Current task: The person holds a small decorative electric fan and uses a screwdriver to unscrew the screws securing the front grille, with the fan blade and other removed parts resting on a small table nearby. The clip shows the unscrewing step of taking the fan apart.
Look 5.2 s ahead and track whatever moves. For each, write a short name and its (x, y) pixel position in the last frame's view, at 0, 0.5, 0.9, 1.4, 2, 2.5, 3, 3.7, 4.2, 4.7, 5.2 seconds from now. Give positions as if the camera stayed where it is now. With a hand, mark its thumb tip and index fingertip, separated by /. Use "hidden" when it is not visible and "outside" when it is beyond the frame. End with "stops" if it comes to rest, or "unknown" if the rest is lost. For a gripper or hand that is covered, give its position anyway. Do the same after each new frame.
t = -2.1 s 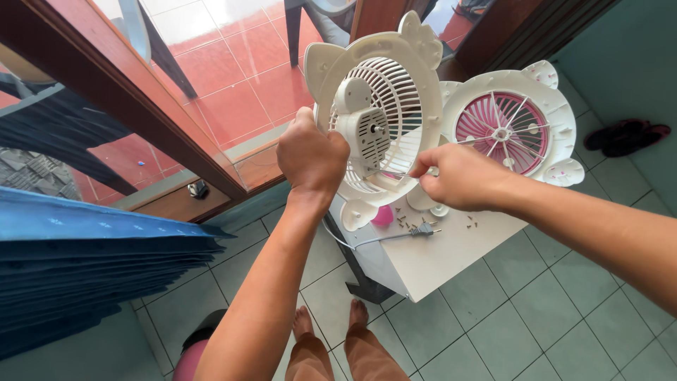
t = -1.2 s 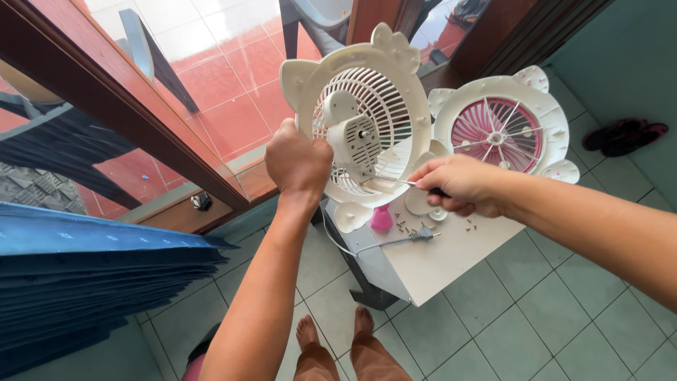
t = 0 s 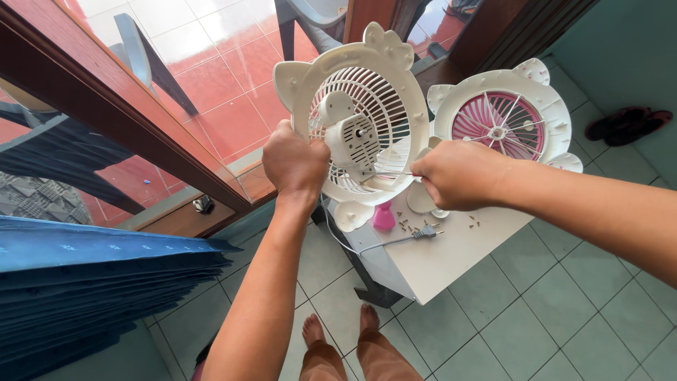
red and black screwdriver: (409, 174) (394, 176) (416, 171) (428, 178) (415, 165) (429, 146) (436, 153) (429, 152) (424, 161) (410, 152) (417, 152)
left hand: (313, 137)/(300, 137) (311, 134)/(296, 136) (298, 143)/(288, 141) (295, 143)/(285, 139) (299, 142)/(289, 140) (305, 147)/(297, 145) (293, 146)/(280, 143) (300, 143)/(289, 143) (309, 148)/(300, 143) stops
right hand: (431, 182)/(424, 181) (419, 189)/(425, 184) (423, 177)/(434, 168) (437, 186)/(441, 175) (421, 171)/(432, 162) (436, 148)/(445, 144) (443, 158)/(454, 150) (436, 157)/(446, 147) (435, 160)/(431, 169) (439, 165)/(433, 164) (430, 156)/(420, 151)

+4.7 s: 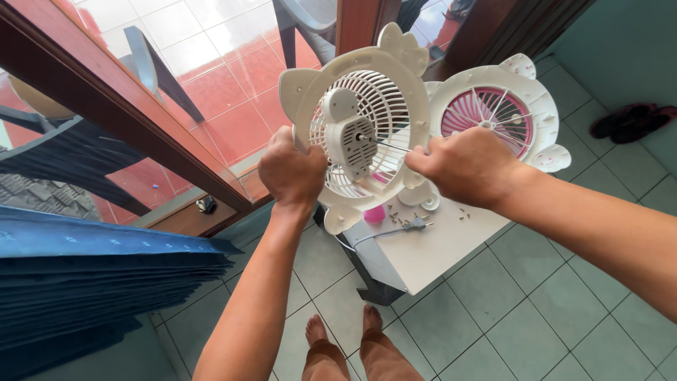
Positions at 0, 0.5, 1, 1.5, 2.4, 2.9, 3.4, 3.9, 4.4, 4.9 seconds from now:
red and black screwdriver: (406, 150) (413, 150) (404, 155) (395, 145) (394, 143) (414, 142) (399, 142) (407, 146) (404, 147) (397, 148)
right hand: (435, 162)/(429, 161) (426, 154)/(417, 149) (414, 167)/(402, 158) (433, 160)/(406, 146) (415, 153)/(418, 151) (426, 152)/(428, 153) (417, 143)/(433, 154) (431, 160)/(425, 141) (416, 158)/(426, 148) (406, 157)/(413, 141)

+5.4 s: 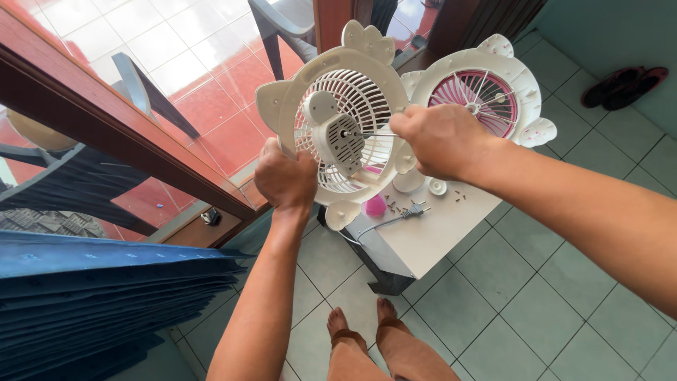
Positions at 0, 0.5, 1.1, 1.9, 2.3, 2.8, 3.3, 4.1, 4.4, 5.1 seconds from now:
right hand: (420, 154)/(410, 134) (409, 144)/(415, 130) (400, 141)/(419, 137) (399, 139)/(416, 131) (407, 145)/(412, 118) (395, 136)/(419, 127) (404, 133)/(422, 126) (409, 144)/(413, 123) (400, 153)/(416, 126) (403, 139)/(421, 131)

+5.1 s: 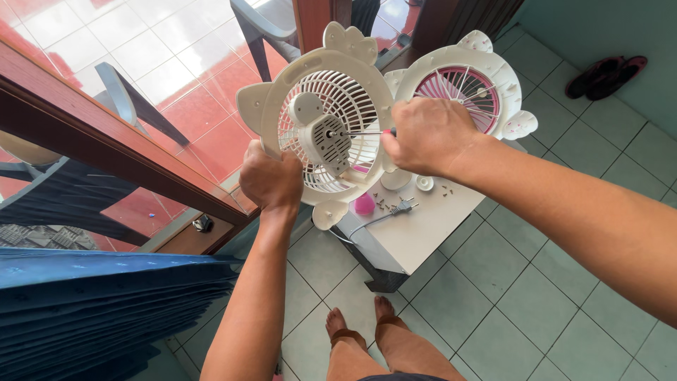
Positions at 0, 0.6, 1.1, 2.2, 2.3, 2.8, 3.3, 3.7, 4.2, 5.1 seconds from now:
right hand: (391, 138)/(409, 129) (397, 134)/(408, 131) (393, 138)/(407, 125) (409, 145)/(400, 118) (414, 148)/(400, 122) (417, 147)/(410, 123) (416, 145)/(413, 122) (407, 138)/(414, 127) (401, 136)/(415, 125) (412, 144)/(394, 123)

